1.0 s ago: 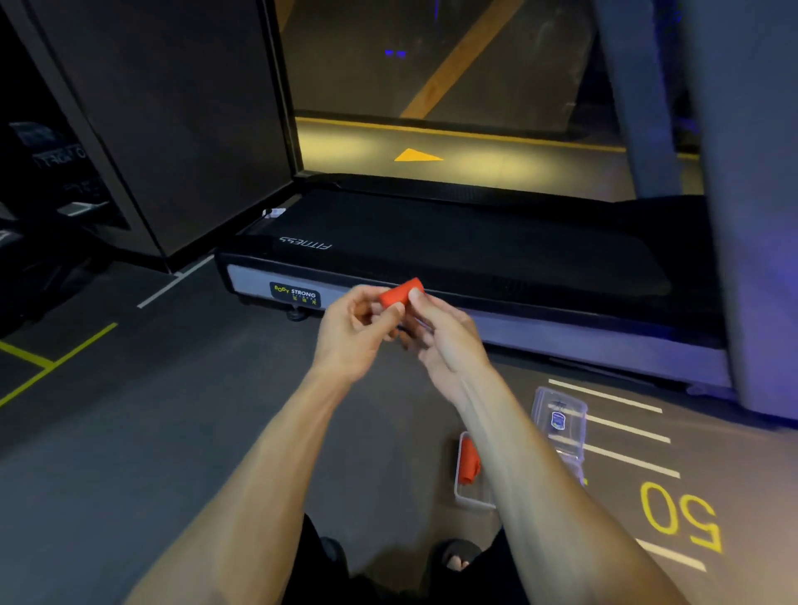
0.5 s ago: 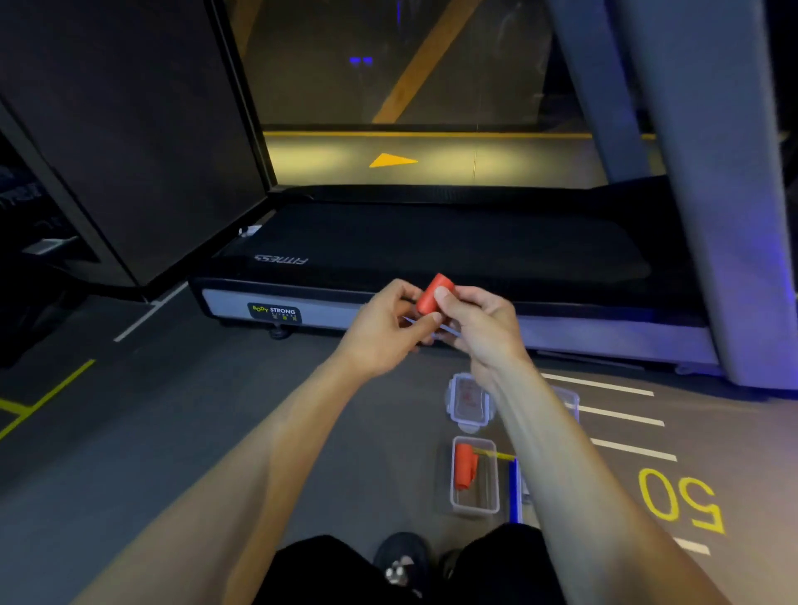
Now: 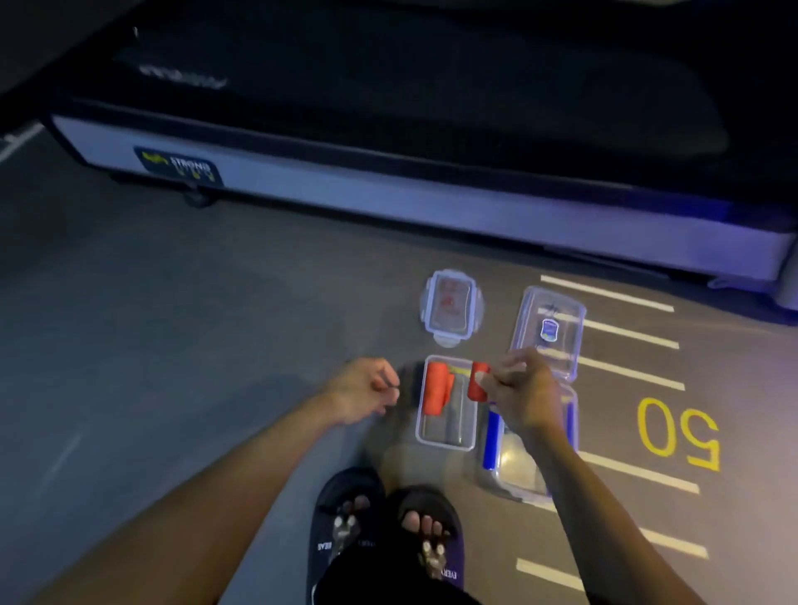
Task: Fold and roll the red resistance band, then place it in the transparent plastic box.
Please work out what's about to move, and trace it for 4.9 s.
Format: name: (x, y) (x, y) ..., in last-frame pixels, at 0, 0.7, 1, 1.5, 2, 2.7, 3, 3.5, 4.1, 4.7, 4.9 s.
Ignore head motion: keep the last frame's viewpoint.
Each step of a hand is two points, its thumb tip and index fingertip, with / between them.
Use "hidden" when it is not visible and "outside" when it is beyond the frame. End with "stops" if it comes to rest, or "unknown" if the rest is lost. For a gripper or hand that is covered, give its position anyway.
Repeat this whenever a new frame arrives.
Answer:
small rolled red resistance band: (478, 382) (450, 382) (444, 387) (444, 394) stops
small clear lid with red writing: (451, 307) (451, 307) (451, 307) (451, 307) (451, 305) (439, 372) (437, 411) stops
left hand: (388, 399)/(392, 392) (426, 393)/(422, 385) (419, 389)/(420, 383) (411, 376)/(406, 382) (433, 318)/(433, 323) (408, 384)/(409, 382) (401, 408)/(397, 416) (404, 402)/(400, 409) (411, 396)/(414, 397) (412, 399)/(444, 355) (410, 398)/(441, 357)
right hand: (478, 380)/(500, 370) (455, 374)/(461, 368) (450, 376)/(453, 381) (450, 371)/(455, 379) (464, 341)/(467, 337) (462, 368)/(457, 378) (461, 406)/(467, 419) (468, 408)/(467, 410) (464, 408)/(460, 407) stops

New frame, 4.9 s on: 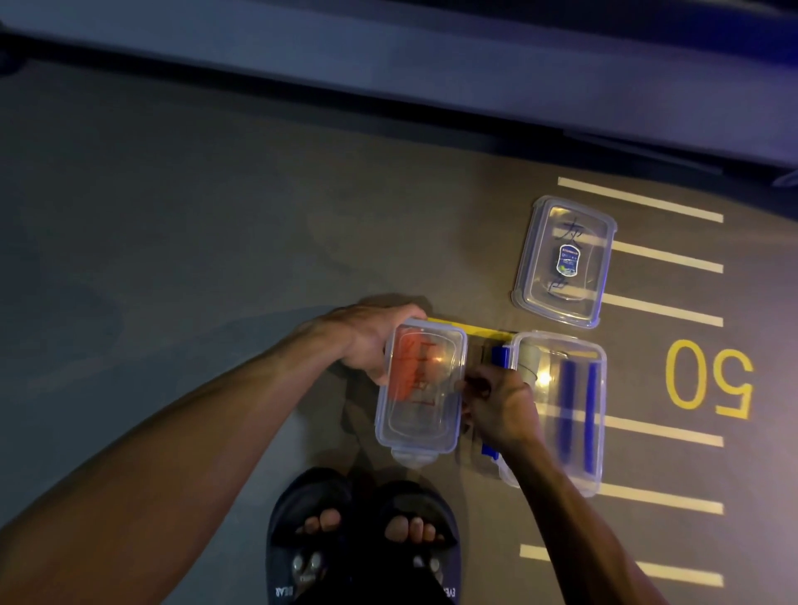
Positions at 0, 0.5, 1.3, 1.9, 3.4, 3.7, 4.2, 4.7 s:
small transparent plastic box: (421, 389) (423, 387) (428, 406) (430, 407) (430, 407) (430, 407) (430, 407) (413, 385)
small clear lid with red writing: (421, 385) (423, 384) (429, 401) (431, 402) (431, 402) (431, 402) (431, 402) (413, 381)
large clear lid with blue label: (567, 261) (567, 261) (567, 261) (578, 256) (549, 404) (550, 407) (550, 407) (543, 408)
left hand: (384, 383)/(425, 317) (414, 461)/(387, 350) (443, 361)/(458, 359) (555, 260)/(546, 262) (520, 431)/(514, 409) (524, 438)/(506, 414) (524, 434)/(510, 417) (377, 407)/(379, 391)
right hand: (458, 389)/(452, 383) (461, 386)/(451, 387) (576, 333)/(564, 320) (607, 298)/(609, 290) (591, 437)/(591, 429) (600, 439)/(604, 429) (601, 435)/(603, 425) (588, 454)/(592, 442)

